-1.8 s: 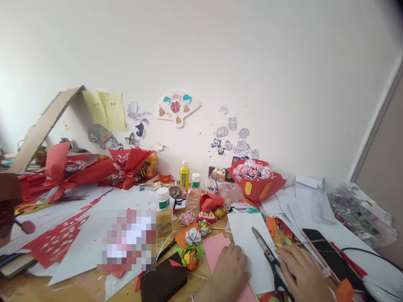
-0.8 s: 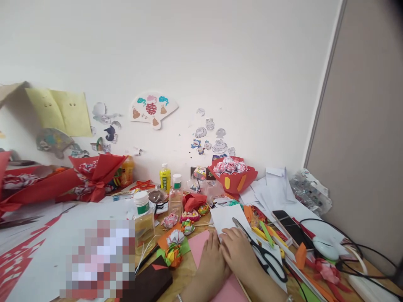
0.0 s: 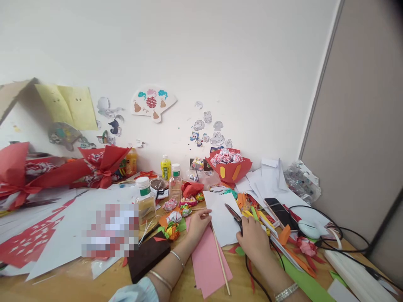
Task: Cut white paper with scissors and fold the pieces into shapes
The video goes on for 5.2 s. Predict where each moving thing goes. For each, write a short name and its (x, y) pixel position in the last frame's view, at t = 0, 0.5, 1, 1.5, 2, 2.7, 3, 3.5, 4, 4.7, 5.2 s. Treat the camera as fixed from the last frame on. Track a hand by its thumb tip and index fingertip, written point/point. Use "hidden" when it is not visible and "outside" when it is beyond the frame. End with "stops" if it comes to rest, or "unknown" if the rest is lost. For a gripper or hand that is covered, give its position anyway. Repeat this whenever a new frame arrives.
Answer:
white paper sheet: (224, 218) (227, 220) (228, 237) (232, 254) (225, 234) (225, 233) (225, 233) (224, 235) stops
left hand: (211, 218)/(212, 212) (214, 216)/(209, 199) (218, 221)/(218, 217) (226, 237)/(226, 236) (220, 225)/(218, 225) (220, 223)/(221, 226) (221, 223)/(221, 225) (221, 223)/(223, 222) stops
right hand: (244, 232)/(242, 225) (237, 214)/(234, 211) (238, 220)/(236, 216) (233, 222)/(228, 220) (232, 226)/(232, 219) unknown

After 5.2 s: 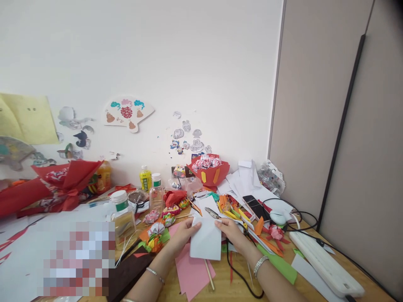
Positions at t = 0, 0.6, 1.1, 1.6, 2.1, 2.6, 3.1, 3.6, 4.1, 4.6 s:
white paper sheet: (207, 238) (206, 241) (210, 240) (210, 234) (211, 229) (211, 226) (206, 214) (200, 223) (201, 216) (192, 216)
left hand: (202, 224)/(205, 224) (197, 218)/(199, 225) (201, 221)/(200, 225) (202, 226)/(202, 228) (203, 227)/(196, 233) (200, 222)/(197, 226) (190, 215)/(194, 207) (211, 246)/(206, 212) (203, 227)/(190, 202) (204, 229)/(198, 207)
right hand: (215, 221)/(212, 227) (213, 224)/(214, 231) (215, 221)/(215, 228) (218, 218)/(216, 222) (221, 215)/(219, 219) (221, 214)/(219, 219) (218, 216)/(220, 228) (209, 224)/(209, 239) (206, 223)/(211, 243) (205, 226)/(206, 246)

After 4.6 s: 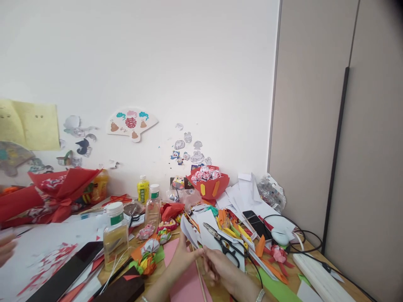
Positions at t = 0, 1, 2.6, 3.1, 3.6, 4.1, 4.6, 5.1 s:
white paper sheet: (191, 232) (200, 225) (178, 210) (178, 211) (184, 211) (197, 199) (203, 195) (198, 190)
black-handled scissors: (222, 241) (222, 241) (211, 232) (210, 256) (206, 248) (217, 219) (224, 209) (214, 218)
left hand: (203, 248)/(197, 221) (194, 235)/(192, 220) (169, 217)/(171, 209) (166, 218)/(171, 210) (179, 221)/(175, 212) (184, 204)/(182, 191) (190, 197)/(189, 191) (184, 193)/(181, 190)
right hand: (203, 244)/(204, 268) (216, 232)/(211, 231) (210, 250)/(211, 228) (207, 277)/(205, 254) (206, 263)/(205, 247) (219, 232)/(214, 232) (231, 222)/(219, 221) unknown

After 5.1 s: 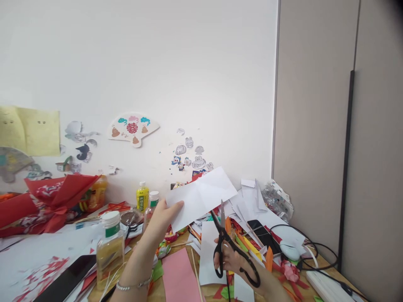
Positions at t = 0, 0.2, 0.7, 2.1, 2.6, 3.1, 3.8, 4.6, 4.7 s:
white paper sheet: (200, 198) (204, 202) (213, 210) (215, 211) (215, 210) (212, 210) stops
left hand: (185, 202)/(183, 197) (186, 203)/(185, 199) (193, 208)/(195, 204) (192, 207)/(193, 208) (192, 208)/(194, 207) stops

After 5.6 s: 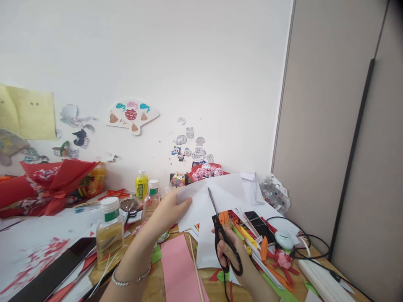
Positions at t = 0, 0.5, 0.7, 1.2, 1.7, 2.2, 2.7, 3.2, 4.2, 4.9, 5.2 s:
white paper sheet: (210, 200) (210, 201) (210, 202) (208, 205) (207, 206) (201, 208) (200, 208) (202, 210) (180, 223) (190, 234) (190, 236)
black-handled scissors: (217, 221) (217, 222) (217, 222) (219, 225) (217, 224) (218, 225) (218, 224) (219, 225) (203, 246) (196, 270) (196, 270)
small white paper piece: hidden hidden hidden hidden hidden (229, 201) (223, 204) (223, 209) (224, 228) (224, 225) (209, 221)
left hand: (192, 198)/(196, 193) (193, 200)/(196, 199) (194, 201)/(197, 198) (194, 203)/(199, 199) (194, 204)/(197, 201) (197, 207)/(197, 203) (198, 209)/(198, 206) (200, 212)/(202, 207) (182, 232)/(183, 220) (188, 238)/(185, 225) (186, 232)/(186, 225)
right hand: (219, 239)/(215, 233) (220, 239)/(214, 232) (219, 240)/(213, 232) (220, 238)/(214, 233) (218, 237)/(213, 236) (218, 235)/(214, 238) (219, 233)/(215, 235) (218, 232)/(216, 235) (214, 262)/(206, 248) (226, 243)/(218, 233) (217, 246)/(207, 231)

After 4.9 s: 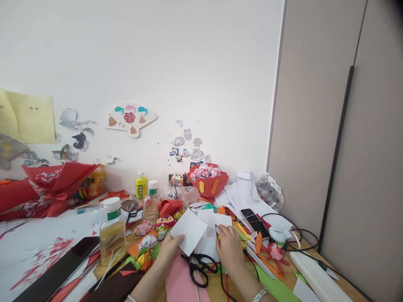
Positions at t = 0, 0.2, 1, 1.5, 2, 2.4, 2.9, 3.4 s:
white paper sheet: (188, 232) (188, 233) (199, 240) (200, 234) (202, 238) (203, 237) (204, 239) (204, 240)
small white paper piece: (220, 222) (206, 219) stops
left hand: (187, 235)/(184, 223) (185, 229)/(184, 223) (198, 244)/(198, 235) (191, 235)/(190, 239) (188, 236)/(192, 232) (191, 235)/(192, 236) (191, 239)/(194, 243) unknown
right hand: (222, 239)/(215, 230) (214, 242)/(205, 228) (211, 240)/(208, 237) (213, 236)/(213, 237) (215, 235)/(214, 236) (215, 234)/(214, 237) (215, 238)/(214, 242) (214, 234)/(217, 246)

